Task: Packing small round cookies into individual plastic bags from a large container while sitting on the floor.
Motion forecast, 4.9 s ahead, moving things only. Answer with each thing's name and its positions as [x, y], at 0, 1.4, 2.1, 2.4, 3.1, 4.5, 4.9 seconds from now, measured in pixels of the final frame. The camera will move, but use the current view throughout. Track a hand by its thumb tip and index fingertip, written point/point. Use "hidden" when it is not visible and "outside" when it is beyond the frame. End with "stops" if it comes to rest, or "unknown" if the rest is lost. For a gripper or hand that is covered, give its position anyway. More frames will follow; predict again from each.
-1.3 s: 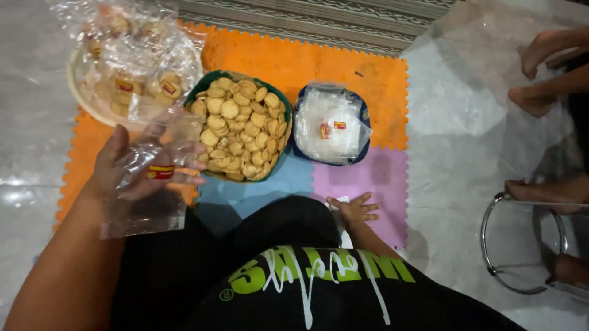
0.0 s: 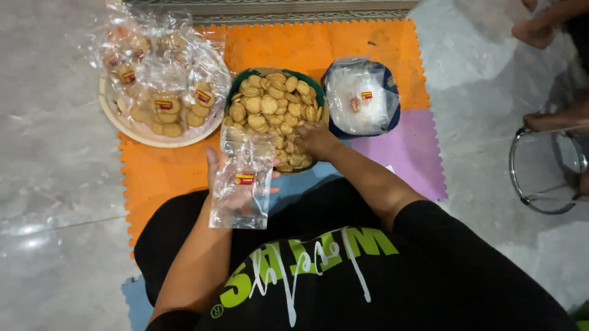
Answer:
clear plastic bag with red label: [244, 179] [254, 180] [270, 175] [273, 178] [229, 153] [249, 165] [248, 165]
small round cookie: hidden [277, 149] [283, 153] [272, 169] [222, 150] [242, 160] [243, 159]
left hand: [202, 148]/[254, 135] [237, 141]/[282, 156] [262, 184]/[266, 173] [268, 186]/[269, 175] [226, 158]/[222, 155] [246, 171]/[240, 162] [247, 169]/[243, 161]
right hand: [298, 146]/[296, 141] [283, 145]/[283, 133] [286, 166]/[287, 138] [287, 171]/[284, 160] [314, 144]/[315, 134] [285, 143]/[288, 142] [287, 144]/[289, 147]

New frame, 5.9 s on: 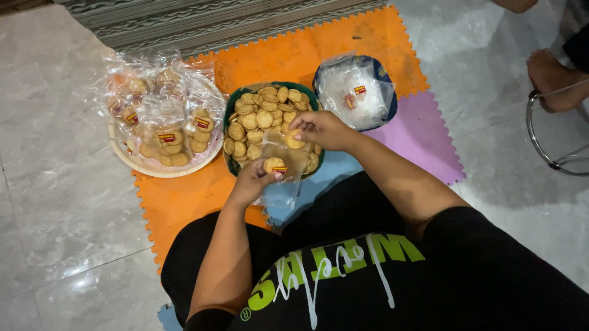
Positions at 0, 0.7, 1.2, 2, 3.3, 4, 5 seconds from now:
clear plastic bag with red label: [280, 170] [280, 172] [271, 143] [271, 145] [261, 143] [266, 156] [233, 122]
small round cookie: [274, 166] [274, 169] [274, 133] [265, 143] [250, 142] [256, 162] [209, 147]
small round cookie: [295, 139] [293, 143] [297, 133] [288, 147] [262, 150] [271, 163] [223, 154]
left hand: [282, 177]/[279, 166] [283, 177]/[281, 165] [231, 159]/[250, 151] [264, 153]/[261, 155] [250, 153]/[249, 151] [274, 155]/[272, 150] [208, 145]/[208, 144]
right hand: [295, 138]/[294, 125] [292, 143]/[291, 135] [298, 146]/[291, 127] [293, 152]/[290, 132] [281, 147]/[274, 139] [279, 149]/[279, 144] [299, 97]/[295, 90]

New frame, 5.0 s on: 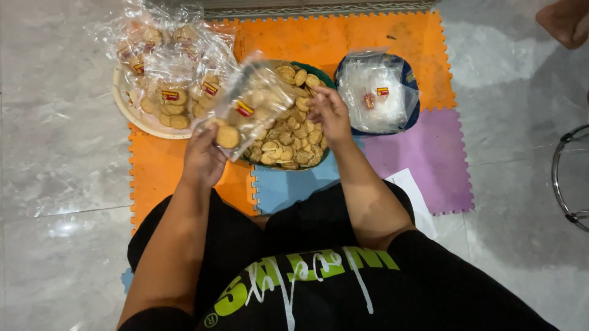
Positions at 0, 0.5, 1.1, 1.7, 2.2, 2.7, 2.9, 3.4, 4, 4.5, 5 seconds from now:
clear plastic bag with red label: [245, 108] [250, 120] [257, 131] [263, 136] [264, 139] [264, 139] [262, 140] [266, 141] [264, 139] [271, 142] [272, 142]
small round cookie: [215, 127] [224, 139] [225, 141] [229, 142] [232, 144] [231, 144] [230, 144] [233, 144] [235, 145] [242, 148] [244, 146]
small round cookie: [227, 137] [235, 149] [236, 153] [239, 155] [241, 157] [241, 158] [239, 157] [242, 157] [244, 158] [250, 162] [254, 160]
small round cookie: hidden hidden hidden [315, 111] [307, 119] [307, 123] [306, 126] [300, 128] [289, 127] [288, 144] [275, 145]
left hand: [214, 125]/[214, 124] [216, 136]/[219, 132] [229, 139]/[224, 134] [239, 139]/[231, 133] [241, 141]/[234, 132] [239, 143]/[231, 132] [239, 142]/[231, 132] [240, 143]/[235, 135] [242, 144]/[243, 135] [255, 149]/[250, 143] [263, 149]/[255, 140]
right hand: [317, 98]/[314, 90] [304, 135]/[311, 121] [313, 129]/[320, 125] [318, 115]/[326, 106] [311, 118]/[316, 109] [310, 122]/[312, 110] [309, 125]/[312, 114] [301, 123]/[305, 117] [292, 134]/[299, 116] [293, 147]/[296, 132] [294, 150]/[290, 144]

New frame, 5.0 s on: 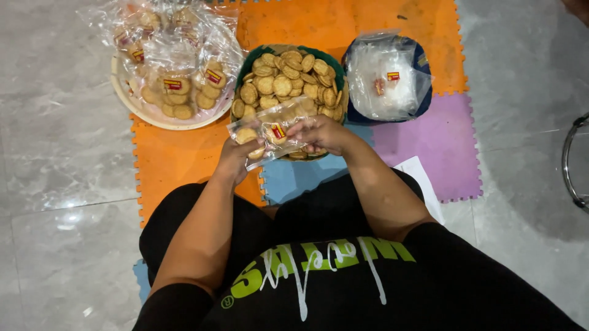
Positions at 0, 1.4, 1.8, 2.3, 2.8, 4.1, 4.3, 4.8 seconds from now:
clear plastic bag with red label: [274, 131] [279, 130] [272, 126] [254, 117] [257, 120] [263, 129] [264, 130] [268, 133]
small round cookie: [246, 136] [248, 135] [239, 135] [222, 132] [226, 134] [229, 137] [230, 137] [234, 139]
small round cookie: [256, 151] [260, 150] [252, 148] [238, 145] [240, 147] [243, 151] stops
small round cookie: [277, 134] [266, 129] [257, 125] [239, 119] [241, 122] [247, 129] [248, 129] [251, 131]
small round cookie: hidden hidden hidden hidden hidden [309, 106] [306, 111] [293, 128]
left hand: [265, 139]/[257, 130] [266, 136]/[259, 133] [257, 133]/[251, 130] [235, 130]/[231, 127] [238, 130]/[233, 127] [245, 136]/[238, 133] [247, 136]/[241, 133] [250, 135]/[245, 132]
right hand: [298, 139]/[293, 133] [301, 143]/[285, 122] [297, 133]/[290, 119] [317, 112]/[317, 106] [304, 130]/[313, 113] [311, 106]/[318, 95] [308, 110]/[315, 100] [296, 119]/[293, 112]

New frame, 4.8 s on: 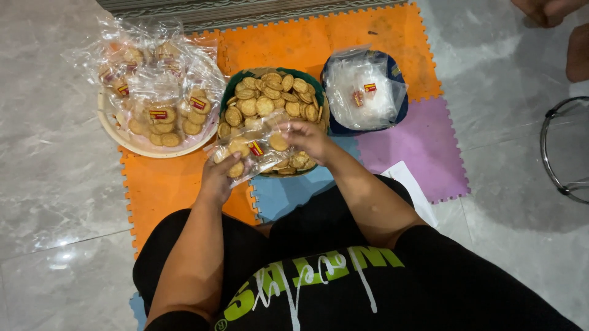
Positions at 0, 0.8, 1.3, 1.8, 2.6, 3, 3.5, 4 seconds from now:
small round cookie: [223, 157] [231, 153] [231, 154] [231, 153] [234, 153] [233, 153] [229, 153] [221, 154]
small round cookie: [238, 148] [248, 146] [249, 146] [249, 144] [252, 146] [251, 145] [248, 145] [238, 144]
small round cookie: [279, 141] [277, 147] [270, 152] [264, 154] [258, 161] [258, 161] [255, 163] [248, 158]
left hand: [237, 151]/[233, 149] [247, 151]/[242, 148] [249, 152]/[245, 148] [250, 152]/[245, 148] [250, 152]/[244, 149] [251, 154]/[245, 150] [248, 156]/[242, 148] [241, 153]/[234, 148]
right hand: [281, 132]/[278, 126] [281, 149]/[278, 136] [280, 151]/[277, 141] [282, 150]/[278, 143] [288, 161]/[274, 151] [291, 162]/[273, 145] [287, 164]/[269, 149] [308, 117]/[307, 109]

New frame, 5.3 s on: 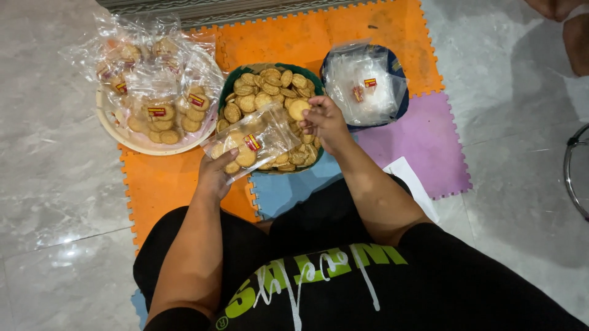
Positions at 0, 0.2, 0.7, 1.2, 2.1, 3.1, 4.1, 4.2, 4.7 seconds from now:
clear plastic bag with red label: [252, 142] [253, 143] [255, 145] [252, 139] [261, 146] [267, 143] [251, 130] stops
small round cookie: [219, 152] [220, 152] [222, 153] [218, 147] [228, 148] [238, 151] [221, 145] stops
small round cookie: [232, 166] [233, 167] [234, 167] [231, 161] [238, 165] [249, 167] [234, 159] stops
small round cookie: [235, 142] [236, 142] [239, 142] [235, 137] [247, 141] [255, 142] [234, 132] stops
small round cookie: [246, 156] [247, 156] [248, 158] [246, 152] [254, 158] [265, 157] [246, 147] stops
small round cookie: [299, 109] [293, 114] [289, 123] [283, 123] [272, 145] [270, 134] [253, 124] stops
left hand: [236, 151]/[229, 146] [237, 150]/[230, 146] [238, 150]/[230, 146] [237, 147]/[230, 141] [247, 151]/[241, 144] [257, 153]/[251, 147] [236, 145]/[231, 140] stops
right hand: [304, 111]/[309, 100] [299, 114]/[303, 103] [295, 120]/[295, 107] [291, 124]/[292, 110] [283, 141]/[278, 141] [281, 140]/[282, 127] [294, 124]/[293, 120] [287, 133]/[289, 130] [280, 142]/[284, 145]

